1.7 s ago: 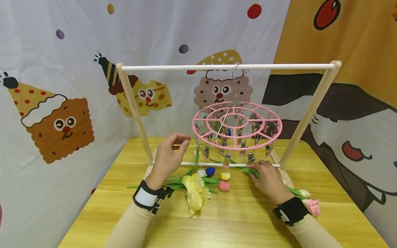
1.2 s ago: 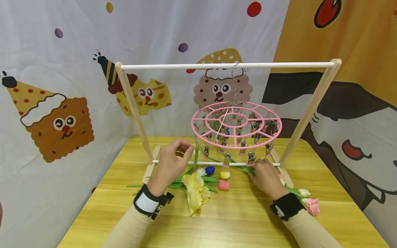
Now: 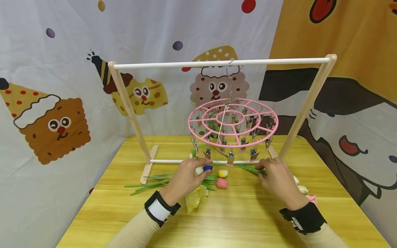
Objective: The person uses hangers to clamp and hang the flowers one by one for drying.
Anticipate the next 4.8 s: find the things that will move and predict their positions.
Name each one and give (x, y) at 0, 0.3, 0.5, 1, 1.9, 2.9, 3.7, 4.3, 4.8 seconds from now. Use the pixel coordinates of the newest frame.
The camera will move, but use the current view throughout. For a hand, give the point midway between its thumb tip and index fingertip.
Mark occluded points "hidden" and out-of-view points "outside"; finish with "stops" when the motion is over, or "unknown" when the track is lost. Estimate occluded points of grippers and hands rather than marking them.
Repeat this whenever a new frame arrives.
white tulip with green stem: (256, 171) (255, 172) (252, 173) (241, 179) (231, 177) (238, 166) (233, 160) (228, 158) (224, 159)
left hand: (214, 169) (214, 170) (214, 172) (211, 169) (219, 170) (225, 161) (222, 153) (216, 153) (210, 152)
right hand: (261, 173) (257, 174) (254, 175) (247, 177) (222, 174) (244, 160) (242, 157) (239, 158) (236, 158)

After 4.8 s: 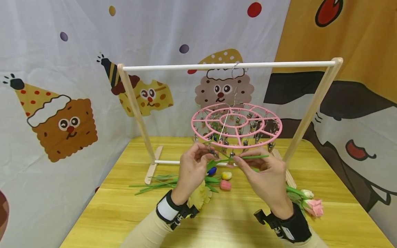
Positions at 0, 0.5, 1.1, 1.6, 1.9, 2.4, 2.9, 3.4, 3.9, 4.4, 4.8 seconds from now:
white tulip with green stem: (228, 160) (228, 161) (227, 161) (226, 161) (223, 161) (216, 162) (209, 157) (203, 157) (200, 153) (200, 148) (201, 147)
left hand: (215, 153) (215, 155) (220, 154) (223, 154) (221, 154) (217, 151) (212, 147) (209, 145) (203, 141) (199, 139) (194, 144)
right hand: (240, 160) (238, 161) (238, 161) (236, 162) (234, 164) (234, 169) (239, 176) (251, 182) (263, 177) stops

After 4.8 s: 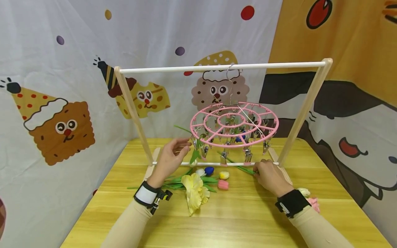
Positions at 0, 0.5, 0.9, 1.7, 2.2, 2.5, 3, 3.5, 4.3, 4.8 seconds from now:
pale pink tulip with green stem: (250, 172) (251, 177) (252, 177) (243, 173) (234, 175) (231, 174) (231, 171) (236, 167) stops
left hand: (191, 144) (189, 158) (200, 169) (205, 170) (204, 168) (212, 170) (214, 160) (217, 161) (225, 155) (223, 154)
right hand: (257, 175) (261, 177) (263, 173) (250, 176) (242, 176) (225, 174) (229, 172) (235, 165) (237, 160) (237, 161)

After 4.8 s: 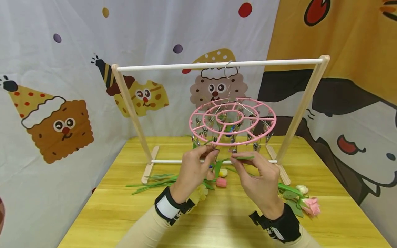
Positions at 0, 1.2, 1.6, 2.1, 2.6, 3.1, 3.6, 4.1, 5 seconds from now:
pale pink tulip with green stem: (225, 161) (214, 157) (213, 156) (211, 156) (210, 157) (211, 157) (206, 157) (196, 153) (194, 147)
left hand: (220, 152) (208, 145) (206, 143) (208, 145) (209, 146) (213, 149) (209, 148) (203, 144) (196, 138)
right hand: (234, 159) (225, 159) (223, 160) (222, 162) (220, 162) (221, 161) (219, 166) (228, 174) (255, 172)

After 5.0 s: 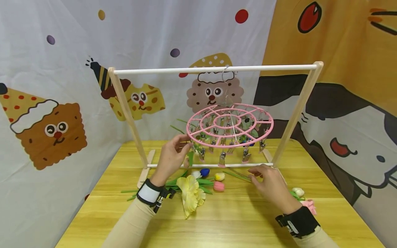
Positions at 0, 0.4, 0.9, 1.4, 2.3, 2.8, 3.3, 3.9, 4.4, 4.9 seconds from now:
white tulip with green stem: (264, 183) (259, 182) (258, 182) (256, 182) (234, 181) (224, 180) (232, 178) (230, 174) (225, 169) (226, 165)
left hand: (194, 141) (189, 144) (187, 157) (198, 171) (212, 174) (211, 168) (218, 166) (208, 162) (212, 154) (210, 151)
right hand: (252, 176) (253, 180) (254, 182) (254, 178) (232, 180) (229, 177) (222, 172) (229, 163) (231, 161) (232, 160)

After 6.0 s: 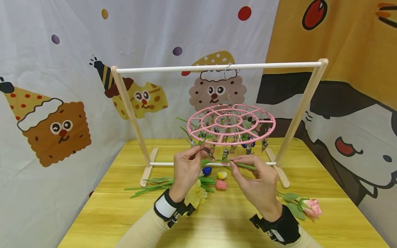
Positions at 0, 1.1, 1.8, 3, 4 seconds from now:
white tulip with green stem: (221, 162) (220, 162) (215, 163) (198, 158) (196, 155)
left hand: (209, 148) (216, 150) (216, 153) (204, 144) (193, 147)
right hand: (236, 165) (232, 165) (230, 170) (253, 179) (256, 182)

